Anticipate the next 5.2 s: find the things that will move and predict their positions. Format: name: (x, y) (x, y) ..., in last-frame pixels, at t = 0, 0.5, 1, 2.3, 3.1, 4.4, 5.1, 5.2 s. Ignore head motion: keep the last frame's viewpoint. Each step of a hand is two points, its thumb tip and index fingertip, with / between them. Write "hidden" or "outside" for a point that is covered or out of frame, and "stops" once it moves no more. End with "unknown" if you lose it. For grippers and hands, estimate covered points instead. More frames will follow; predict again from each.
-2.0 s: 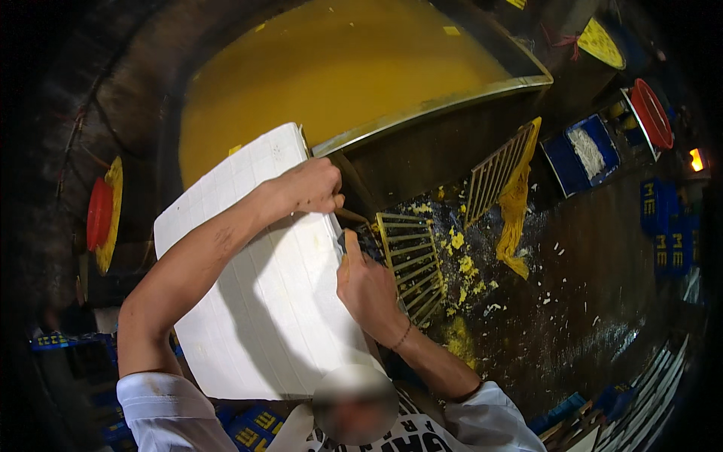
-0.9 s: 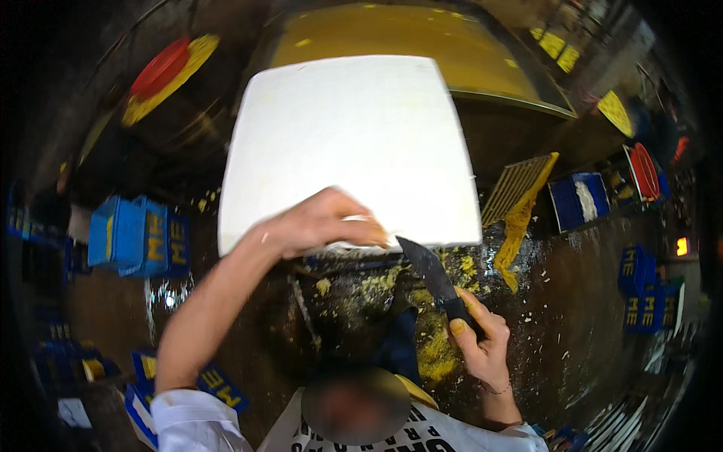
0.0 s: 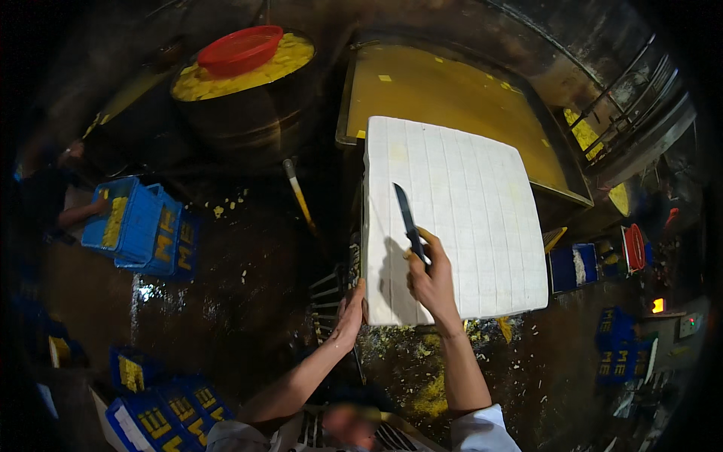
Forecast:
black-handled knife: (411, 228) (363, 144) (369, 172) (441, 424) (455, 370) (539, 284) (538, 290) (537, 290)
slatted metal cutting guide with dark end bars: (333, 314) (333, 314) (333, 314) (338, 327) (432, 373) (454, 224) stops
left hand: (353, 277)/(360, 281) (372, 146)/(373, 139) (377, 146)/(376, 145) (364, 350)/(365, 334) (442, 380)/(446, 365) (378, 248)/(368, 237) (381, 267)/(366, 251) (379, 287)/(362, 273)
right hand: (410, 255)/(412, 233) (361, 153)/(369, 150) (364, 183)/(373, 177) (432, 438)/(435, 429) (485, 391)/(487, 382) (535, 286)/(536, 286) (531, 287)/(531, 282) (530, 290)/(529, 284)

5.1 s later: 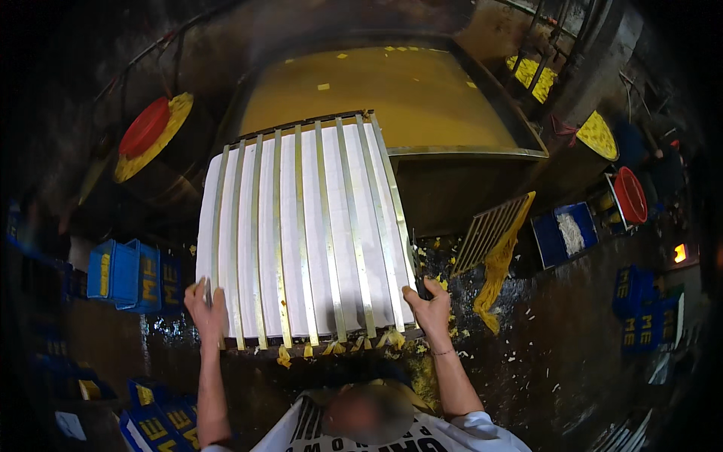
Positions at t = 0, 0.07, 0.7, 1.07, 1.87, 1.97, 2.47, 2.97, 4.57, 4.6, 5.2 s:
black-handled knife: (425, 293) (423, 293) (435, 295) (434, 293) (368, 254) (381, 172) (371, 140) (400, 258) (296, 141) (294, 126) (280, 221)
slatted metal cutting guide with dark end bars: (311, 232) (309, 233) (297, 237) (296, 236) (292, 233) (292, 227) (295, 222) (291, 230) (270, 218) (272, 216) (250, 220)
left hand: (216, 287)/(205, 276) (214, 305)/(200, 294) (228, 343)/(231, 339) (228, 342)/(230, 339) (323, 271)/(315, 254) (311, 265)/(293, 233) (313, 277)/(282, 232) (308, 274)/(277, 229) (313, 266)/(285, 231) (316, 267)/(289, 231) (234, 236)/(225, 216)
right hand: (407, 291)/(413, 282) (406, 294)/(413, 286) (419, 294)/(420, 291) (420, 295)/(427, 284) (360, 248)/(361, 246) (371, 167)/(373, 170) (363, 144)/(368, 141) (387, 257)/(389, 250) (290, 167)/(299, 163) (293, 152)/(301, 147) (266, 224)/(275, 222)

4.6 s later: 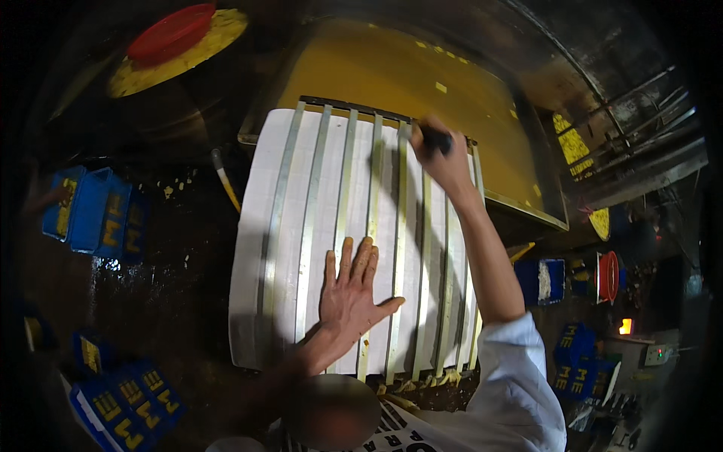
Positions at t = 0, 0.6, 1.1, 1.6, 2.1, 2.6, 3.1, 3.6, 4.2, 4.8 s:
black-handled knife: (432, 138) (420, 265) (385, 318) (365, 114) (335, 229) (315, 335) (308, 94) (278, 395) (405, 117) (393, 359)
slatted metal cutting guide with dark end bars: (373, 235) (358, 241) (354, 240) (356, 234) (329, 233) (331, 230) (329, 235) (324, 272) (337, 251) (235, 380)
left hand: (402, 301)/(371, 249) (293, 235)/(285, 204) (278, 229)/(272, 199) (293, 232)/(288, 201) (279, 228)/(273, 199) (284, 228)/(279, 198) (293, 235)/(286, 204) (256, 378)/(216, 322) (333, 399)/(332, 386) (225, 401)/(215, 388)
right hand: (420, 168)/(427, 165) (398, 263)/(404, 260) (367, 317)/(376, 315) (357, 119)/(363, 114) (314, 226)/(321, 225) (298, 336)/(304, 330) (298, 102)/(305, 96) (269, 390)/(275, 389) (407, 122)/(413, 118) (372, 388)/(377, 354)

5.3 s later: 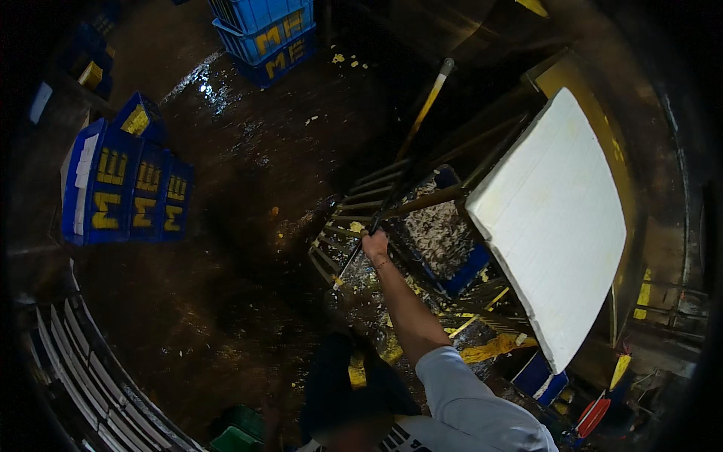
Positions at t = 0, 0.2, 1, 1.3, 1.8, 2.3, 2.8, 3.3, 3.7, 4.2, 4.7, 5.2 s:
black-handled knife: (372, 228) (392, 256) (575, 359) (660, 329) (622, 246) (608, 215) (612, 228) (608, 229) (609, 222) (609, 216) (642, 209) (595, 91)
slatted metal cutting guide with dark end bars: (356, 226) (364, 252) stops
slatted metal cutting guide with yellow end bars: hidden hidden (540, 354) (624, 325) (593, 242) (573, 228) (576, 224) (571, 228) (567, 231) (565, 242) (567, 229) (577, 228)
left hand: (278, 397)/(270, 394) (280, 407)/(272, 404) (461, 392)/(457, 367) (527, 384)/(524, 379) (552, 318)/(540, 309) (529, 324)/(509, 331) (518, 323)/(500, 328) (515, 324)/(496, 331) (524, 375)/(514, 381) (529, 365)/(518, 363) (538, 370)/(529, 378) (580, 251)/(568, 231)
right hand: (363, 233)/(371, 239) (386, 262)/(387, 264) (573, 352)/(568, 348) (660, 325)/(655, 319) (621, 249)/(617, 247) (604, 225)/(603, 223) (610, 235)/(605, 225) (606, 235)/(600, 229) (604, 233)/(604, 234) (601, 227)/(603, 229) (643, 201)/(636, 196) (593, 97)/(587, 89)

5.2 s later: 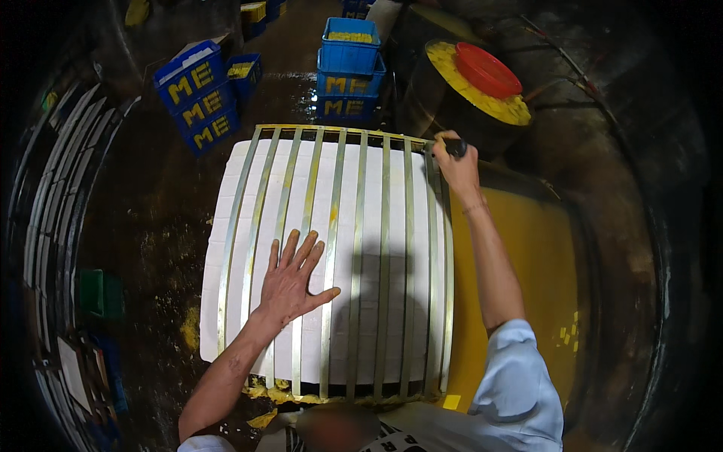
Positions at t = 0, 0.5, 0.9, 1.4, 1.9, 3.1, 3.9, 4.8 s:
black-handled knife: (451, 147) (451, 374) (424, 138) (427, 285) (405, 335) (347, 130) (328, 127) (304, 144)
slatted metal cutting guide with yellow end bars: (339, 260) (338, 261) (345, 255) (333, 254) (331, 254) (330, 251) (336, 252) (319, 254)
left hand: (335, 294)/(318, 245) (335, 290)/(326, 244) (340, 296)/(337, 251) (332, 294)/(327, 251) (335, 292)/(327, 251) (252, 229)/(249, 203) (259, 234)/(254, 209) (260, 236)/(253, 209)
right hand: (437, 147)/(439, 143) (436, 361)/(439, 355) (411, 140)/(417, 137) (405, 292)/(409, 286) (379, 329)/(384, 322) (340, 132)/(348, 126) (314, 129)/(323, 124) (290, 153)/(301, 148)

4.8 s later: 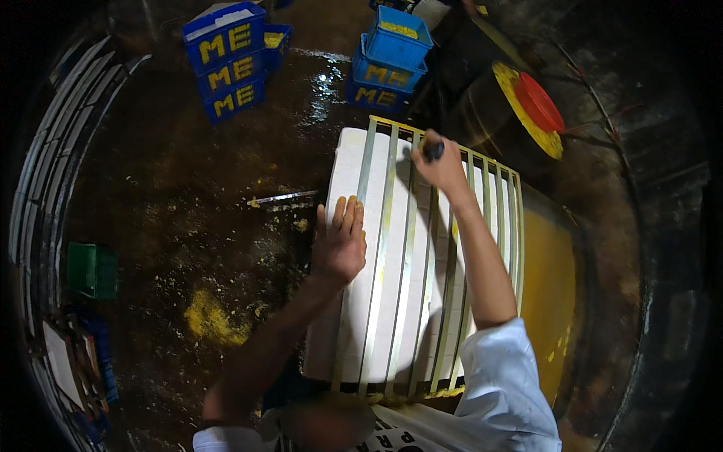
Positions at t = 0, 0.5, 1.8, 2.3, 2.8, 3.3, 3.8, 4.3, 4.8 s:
black-handled knife: (430, 150) (422, 208) (358, 280) (329, 419) hidden hidden hidden hidden hidden
slatted metal cutting guide with yellow end bars: (435, 260) (425, 254) (423, 273) (421, 300) (426, 270) (434, 271) (379, 414) (324, 392) hidden
left hand: (362, 235)/(357, 206) (352, 232)/(345, 203) (350, 317)/(327, 268) (341, 329)/(335, 280) (365, 270)/(377, 244) (418, 133)/(406, 122) (323, 406)/(348, 394) (290, 408)/(315, 406) (359, 157)/(374, 152)
right hand: (415, 155)/(424, 153) (396, 212)/(405, 210) (342, 282)/(352, 270) (322, 415)/(328, 406) (325, 371)/(335, 374) (376, 389)/(372, 379) (341, 424)/(345, 416) (324, 396)/(331, 394) (315, 364)/(325, 374)

